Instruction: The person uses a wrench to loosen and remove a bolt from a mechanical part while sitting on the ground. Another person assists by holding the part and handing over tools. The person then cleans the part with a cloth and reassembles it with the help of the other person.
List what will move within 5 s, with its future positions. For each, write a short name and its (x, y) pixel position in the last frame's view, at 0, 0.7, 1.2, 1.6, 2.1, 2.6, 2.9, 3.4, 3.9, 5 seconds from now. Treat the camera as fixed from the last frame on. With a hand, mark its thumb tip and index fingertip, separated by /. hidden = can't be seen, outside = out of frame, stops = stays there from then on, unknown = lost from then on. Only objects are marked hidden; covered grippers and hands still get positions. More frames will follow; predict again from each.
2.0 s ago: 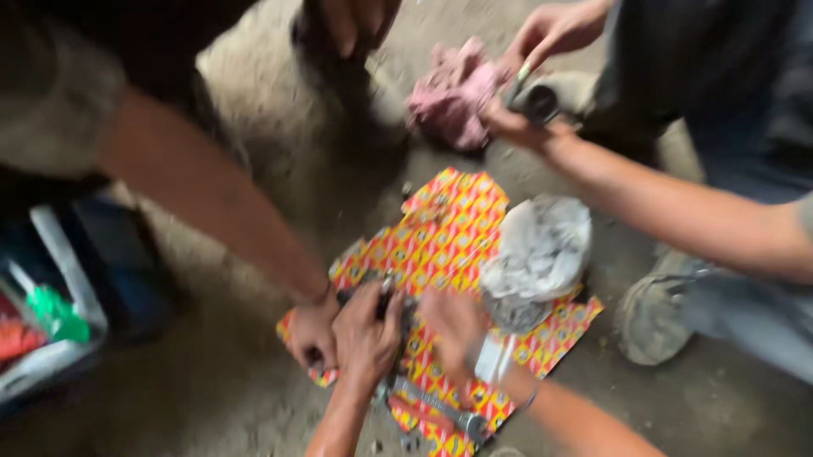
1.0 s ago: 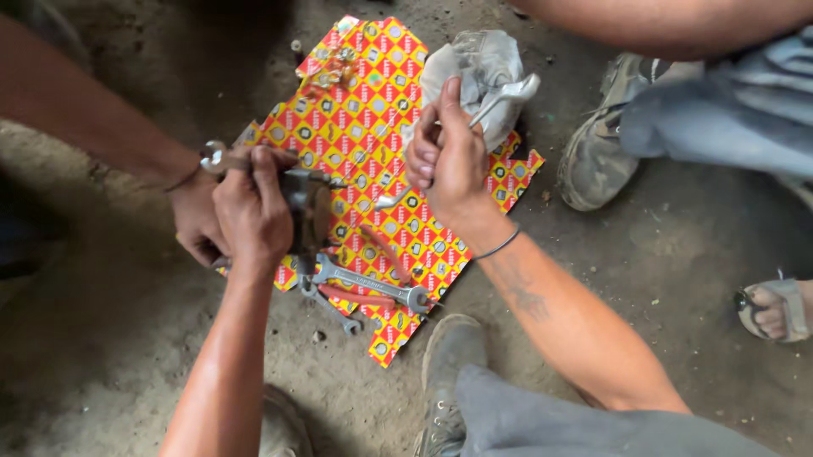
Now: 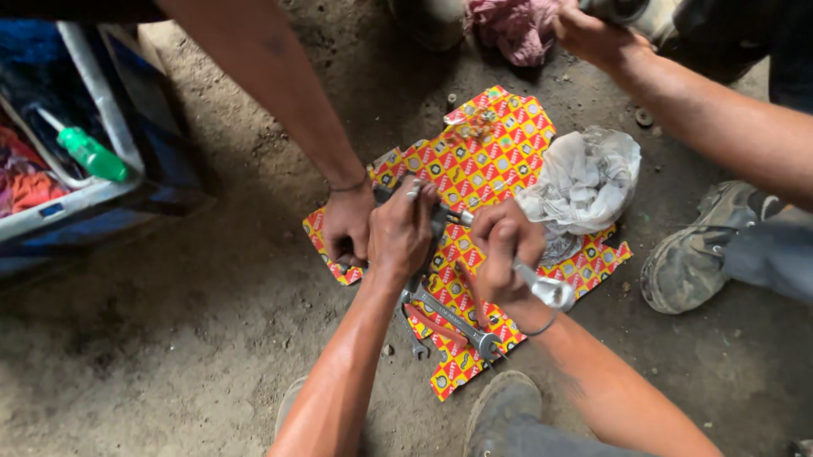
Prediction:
long silver offset ring spanner: (511, 261) (502, 185) (515, 271) (523, 237) (506, 188) (498, 296) (529, 244) (511, 198) (490, 305) (513, 183)
dark grey metal valve assembly: (413, 221) (402, 206) (414, 226) (414, 218) (412, 213) (417, 214) stops
left hand: (431, 187)/(427, 194) (452, 210)/(433, 206) (427, 191)/(427, 195) (432, 190)/(426, 198) (438, 210)/(441, 208) (437, 188)/(428, 196) (438, 190)/(431, 197) (444, 205)/(445, 202) (439, 190)/(431, 197) (440, 191)/(432, 199)
right hand: (499, 225)/(485, 239) (490, 145)/(493, 164) (504, 244)/(490, 250) (520, 191)/(503, 215) (498, 141)/(502, 156) (473, 262)/(470, 266) (527, 201)/(509, 220) (515, 154)/(519, 169) (474, 285)/(473, 279) (518, 147)/(510, 160)

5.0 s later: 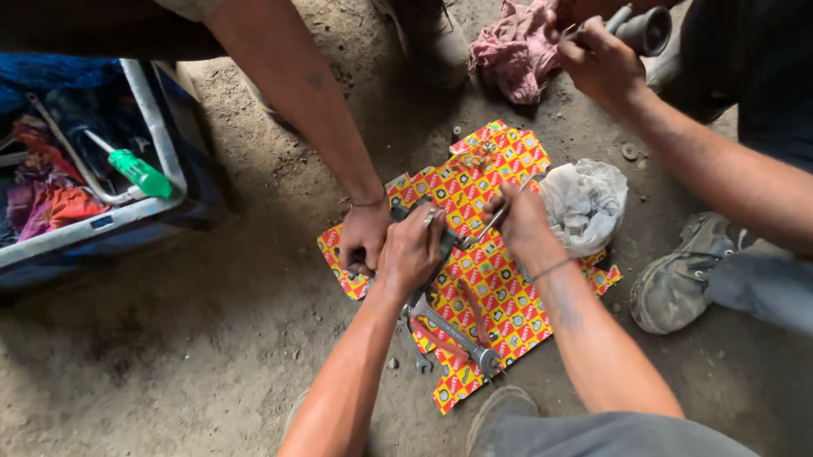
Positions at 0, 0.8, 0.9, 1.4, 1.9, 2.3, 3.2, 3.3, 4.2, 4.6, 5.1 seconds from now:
long silver offset ring spanner: (504, 207) (538, 251) (509, 270) (498, 278) (498, 214) (513, 230) (464, 312) (466, 316) (499, 218) (551, 250) (543, 203)
right hand: (510, 176)/(503, 186) (552, 257)/(519, 254) (510, 277)/(495, 271) (515, 270)/(499, 257) (510, 173)/(506, 189) (511, 196)/(504, 210) (457, 296)/(463, 283) (458, 300)/(463, 284) (507, 199)/(495, 219) (529, 239)/(520, 249) (509, 216)/(498, 231)

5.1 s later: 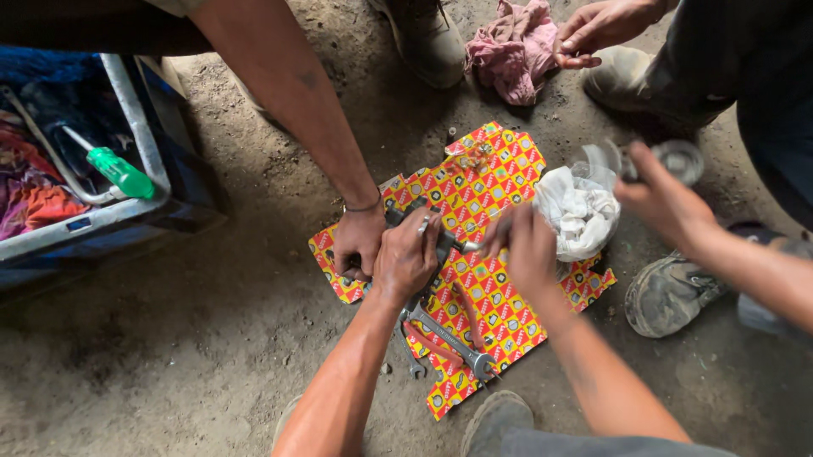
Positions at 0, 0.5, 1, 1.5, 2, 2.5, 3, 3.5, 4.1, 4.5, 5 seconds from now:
long silver offset ring spanner: (533, 209) (498, 306) (457, 322) (459, 323) (515, 227) (538, 217) (507, 238) (508, 239) (499, 246) (564, 237) (569, 248)
dark grey metal valve assembly: (417, 235) (419, 237) (419, 237) (419, 236) (419, 237) (416, 239) (399, 235) (401, 245) stops
left hand: (436, 215)/(432, 225) (437, 214)/(434, 226) (436, 214)/(433, 224) (436, 214)/(432, 226) (436, 215)/(433, 225) (436, 217)/(431, 226) (443, 223)/(443, 217) (436, 213)/(438, 221) (437, 212)/(438, 219) (440, 214)/(436, 207) (427, 214)/(427, 210)
right hand: (499, 222)/(489, 236) (471, 298)/(479, 278) (441, 311)/(453, 290) (447, 311)/(459, 291) (525, 204)/(510, 222) (520, 211)/(508, 226) (493, 248)/(504, 248) (461, 245)/(466, 235) (493, 263)/(507, 263) (533, 243)/(540, 240) (536, 252)/(539, 247)

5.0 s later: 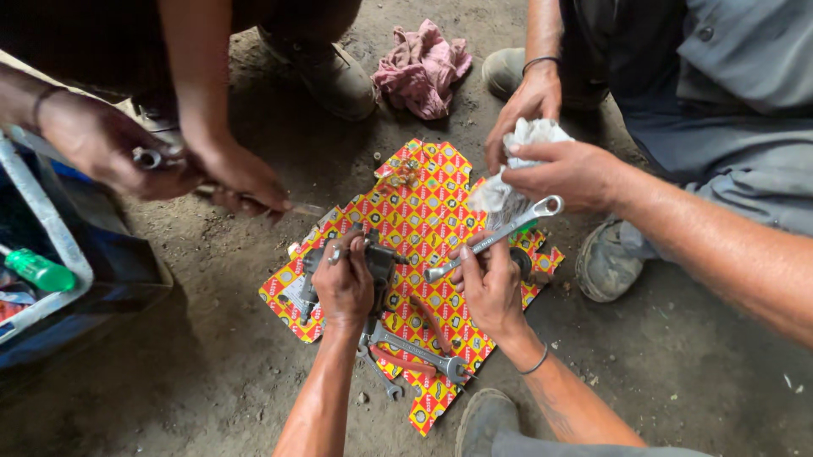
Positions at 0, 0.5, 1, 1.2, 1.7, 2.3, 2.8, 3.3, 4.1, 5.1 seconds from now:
long silver offset ring spanner: (493, 239) (485, 236) (442, 266) (434, 302) (434, 302) (434, 302) (434, 302) (434, 302) hidden hidden
small silver wrench: hidden hidden hidden hidden (443, 206) (427, 243) (413, 242) (428, 237) (401, 298) (428, 261)
left hand: (358, 238)/(358, 235) (366, 235)/(366, 237) (350, 228)/(353, 225) (376, 231)/(372, 211) (400, 282)/(347, 235) (403, 266)/(369, 244) (401, 264)/(374, 242) (408, 266)/(382, 249) (393, 272)/(380, 247) (405, 265)/(378, 252)
right hand: (465, 250)/(468, 244) (452, 243)/(457, 237) (434, 280)/(447, 274) (415, 265)/(417, 236) (437, 204)/(419, 211) (420, 241)/(412, 242) (404, 237)/(403, 240) (423, 232)/(420, 239) (383, 295)/(397, 278) (406, 253)/(413, 255)

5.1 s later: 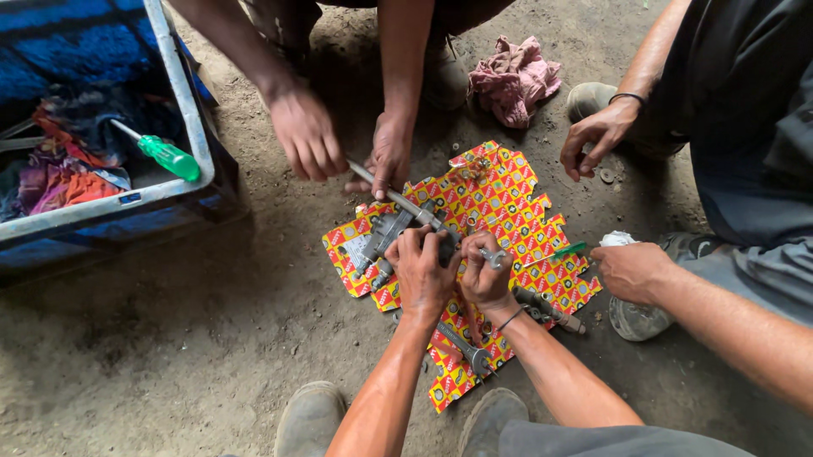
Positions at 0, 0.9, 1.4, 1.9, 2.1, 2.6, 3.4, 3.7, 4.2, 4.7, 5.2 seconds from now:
small silver wrench: (485, 255) (484, 268) (468, 282) (485, 261) (474, 270) (474, 279) (477, 265) (495, 257) (491, 258) (469, 273) (495, 250)
right hand: (469, 242)/(471, 246) (473, 232)/(465, 261) (461, 238)/(455, 249) (477, 224)/(468, 255) (465, 228)/(458, 248) (469, 233)/(458, 248) (468, 227)/(464, 257) (482, 220)/(468, 250) (484, 219)/(474, 256) (463, 228)/(457, 251) (466, 228)/(465, 253)

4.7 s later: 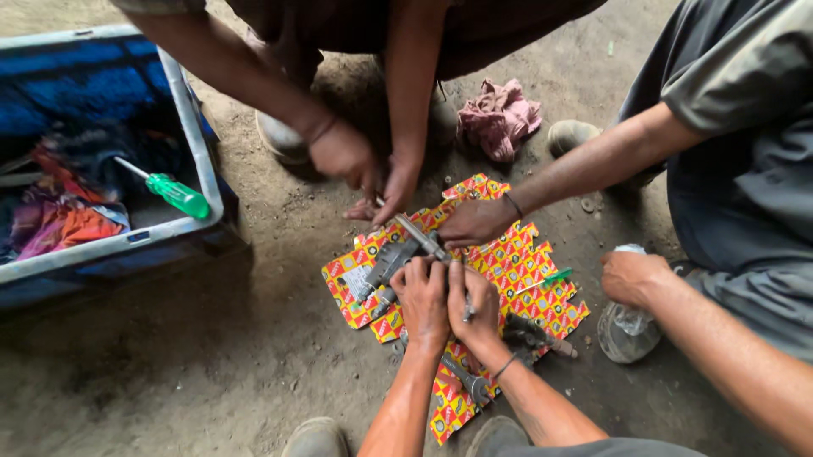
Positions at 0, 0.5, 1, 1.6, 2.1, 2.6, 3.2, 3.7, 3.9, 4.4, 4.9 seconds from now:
long silver offset ring spanner: hidden (485, 294) (485, 294) (485, 294) (485, 294) (485, 294) (485, 294) (485, 294) (476, 294) (547, 324) (528, 290)
small silver wrench: (467, 302) (490, 285) (464, 318) (473, 317) (496, 298) (525, 313) (587, 288) (511, 272) (518, 270) stops
right hand: (460, 259)/(454, 280) (462, 258)/(462, 282) (459, 266)/(457, 287) (453, 271)/(448, 281) (448, 269)/(444, 282) (449, 285)/(443, 292) (531, 270)/(512, 283) (487, 271)/(510, 268) (479, 316)/(489, 289) (525, 333)/(524, 329) (497, 283)/(490, 283)

